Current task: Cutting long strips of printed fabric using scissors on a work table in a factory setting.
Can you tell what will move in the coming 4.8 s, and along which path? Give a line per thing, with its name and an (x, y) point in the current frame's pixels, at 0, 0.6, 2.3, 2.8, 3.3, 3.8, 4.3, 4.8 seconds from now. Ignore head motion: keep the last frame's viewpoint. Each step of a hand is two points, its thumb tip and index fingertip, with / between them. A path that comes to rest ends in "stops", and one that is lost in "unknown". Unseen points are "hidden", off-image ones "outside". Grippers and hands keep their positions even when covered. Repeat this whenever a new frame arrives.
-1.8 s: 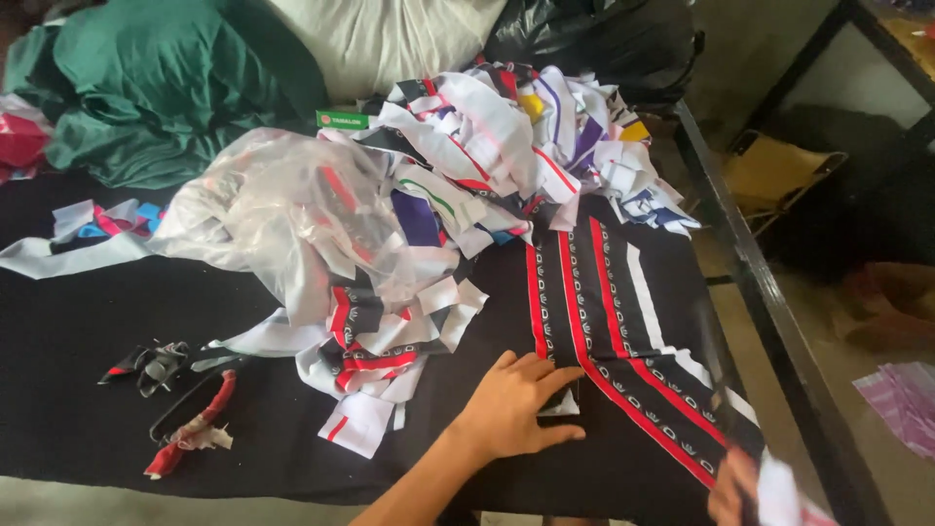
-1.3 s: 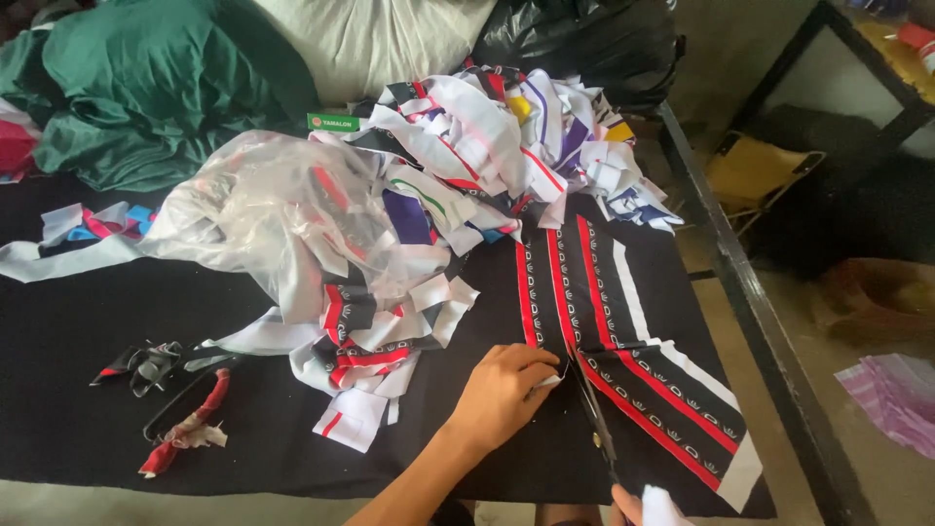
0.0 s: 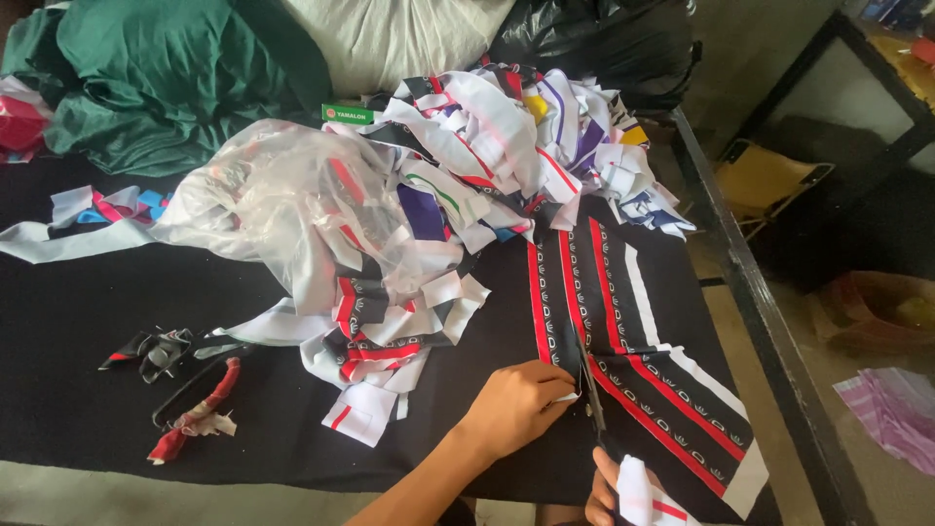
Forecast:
large tailor scissors with cloth-wrapped handle: (596, 413) (593, 404) (696, 412) (729, 384) (603, 426) (590, 395) (589, 391) (589, 388)
black printed fabric with red stripes: (617, 358) (614, 359) (610, 356) (611, 334) stops
left hand: (569, 400)/(571, 394) (571, 404)/(571, 398) (554, 356)/(556, 338) (551, 378)/(555, 356) (547, 370)/(557, 359) (551, 376)/(559, 365) stops
right hand: (605, 458)/(612, 496) (594, 444)/(605, 488) (711, 473)/(725, 520) (725, 401)/(719, 441) (646, 463)/(615, 468) (588, 429)/(598, 471) (590, 423)/(602, 468) (588, 414)/(599, 462)

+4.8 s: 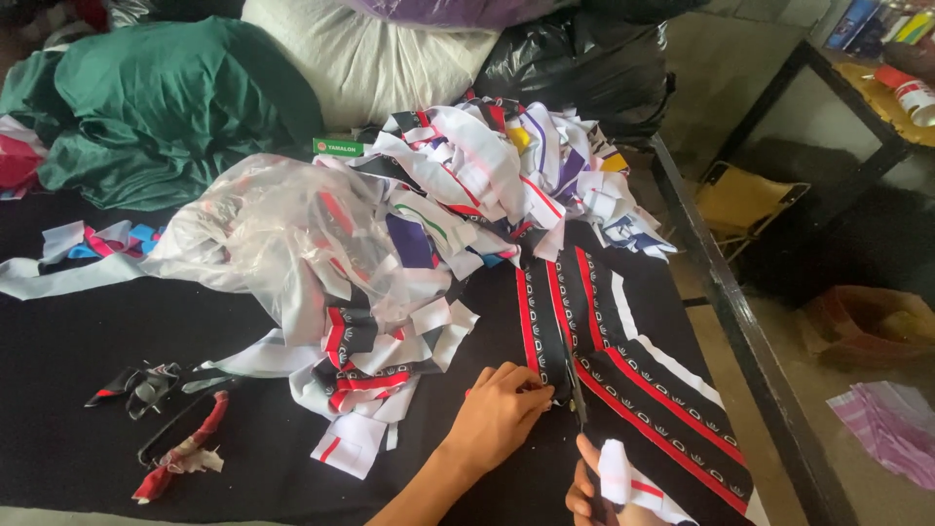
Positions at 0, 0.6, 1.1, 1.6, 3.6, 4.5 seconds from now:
large tailor scissors with cloth-wrapped handle: (580, 411) (576, 405) (575, 402) (576, 396) (593, 432) (566, 392)
left hand: (546, 405)/(551, 394) (547, 407)/(553, 394) (546, 406)/(553, 397) (548, 409)/(555, 400) (535, 386)/(533, 385) (543, 395)/(536, 399)
right hand: (581, 437)/(592, 487) (573, 433)/(583, 480) (574, 430)/(586, 476) (569, 420)/(583, 465) (638, 479)/(604, 479) (571, 407)/(575, 462)

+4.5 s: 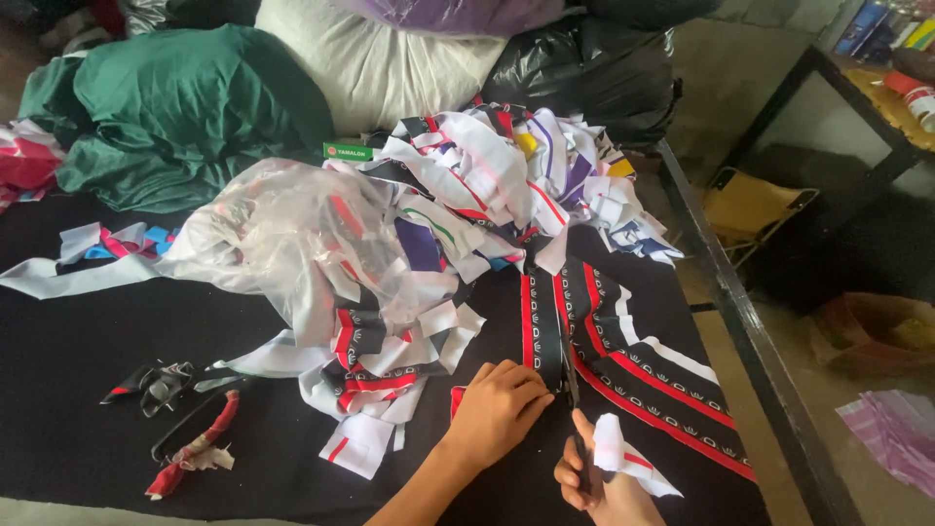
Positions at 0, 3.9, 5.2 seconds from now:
large tailor scissors with cloth-wrapped handle: (573, 394) (577, 447) (583, 453)
right hand: (577, 409)/(581, 464) (612, 493)/(590, 502) (589, 496)/outside

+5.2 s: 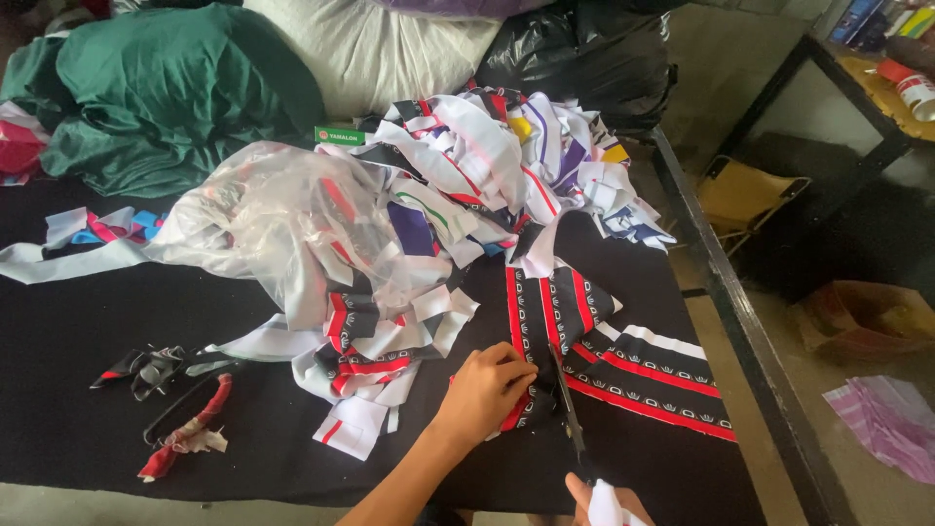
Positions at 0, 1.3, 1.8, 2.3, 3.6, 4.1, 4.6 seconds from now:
large tailor scissors with cloth-wrapped handle: (576, 435) (575, 426) (633, 413) (714, 395) hidden (599, 448) (596, 438)
black printed fabric with red stripes: (581, 359) (581, 363) (589, 348) (573, 357) (598, 367) stops
left hand: (530, 375)/(537, 371) (527, 372)/(536, 370) (543, 387)/(545, 341) (502, 341)/(502, 340) (547, 398)/(540, 372) (561, 411)/(563, 400) (555, 409)/(561, 400)
right hand: (581, 478)/(624, 508) (582, 466)/(599, 509) unknown

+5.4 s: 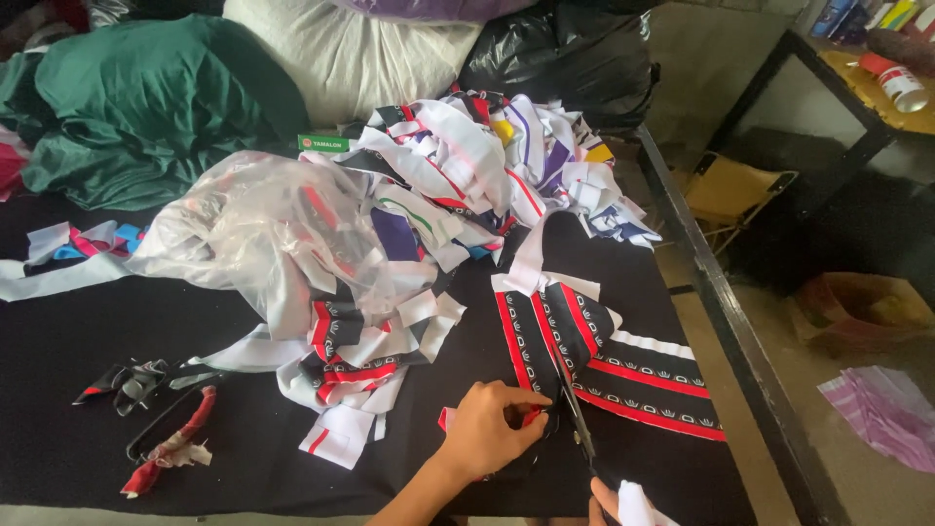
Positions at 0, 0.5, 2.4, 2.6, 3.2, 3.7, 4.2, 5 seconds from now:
large tailor scissors with cloth-wrapped handle: (584, 438) (580, 437) (681, 414) (681, 353) (588, 335) hidden hidden (571, 436)
black printed fabric with red stripes: (581, 371) (579, 373) (572, 371) (565, 367) (563, 366) (574, 372) (571, 378) (571, 384)
left hand: (544, 414)/(549, 405) (544, 417)/(550, 407) (487, 355)/(486, 320) (489, 394)/(528, 362) (524, 392)/(526, 352) (536, 390)/(542, 384) (538, 401)/(545, 394) (537, 402)/(545, 395)
right hand: (639, 484)/(597, 485) (598, 474)/(606, 522) (714, 476)/(716, 519) (692, 380)/(691, 420) (601, 354)/(579, 343) unknown

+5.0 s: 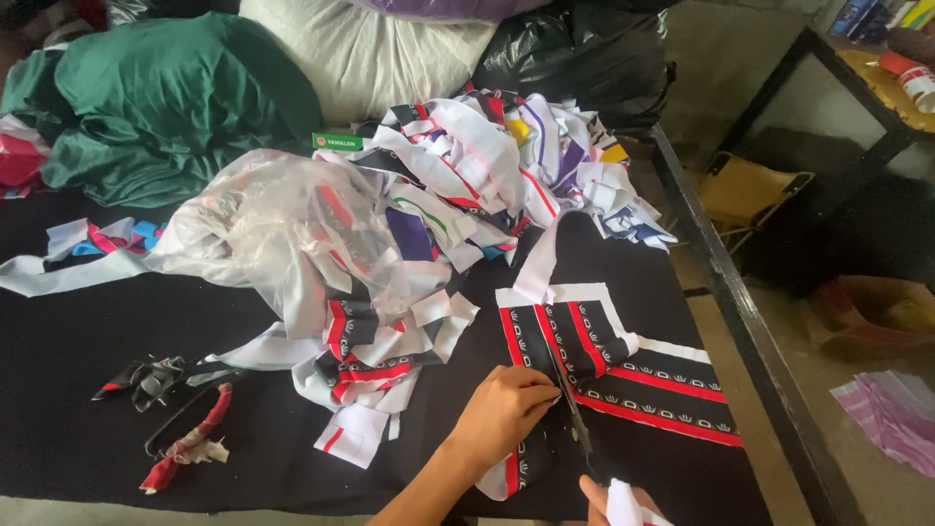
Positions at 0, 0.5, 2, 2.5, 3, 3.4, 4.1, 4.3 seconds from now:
large tailor scissors with cloth-wrapped handle: (581, 435) (579, 430) (575, 411) (572, 403) (574, 400) (575, 401) (567, 384) (565, 384)
left hand: (551, 401)/(558, 394) (551, 402)/(560, 396) (555, 410)/(562, 403) (556, 408)/(560, 403) (545, 387)/(529, 339) stops
right hand: (596, 473)/(624, 512) (595, 469)/(614, 513) (581, 458)/(608, 491) (570, 442)/(603, 485) (584, 441)/(600, 483) (589, 438)/(601, 483) (584, 424)/(599, 468) (576, 423)/(602, 463)

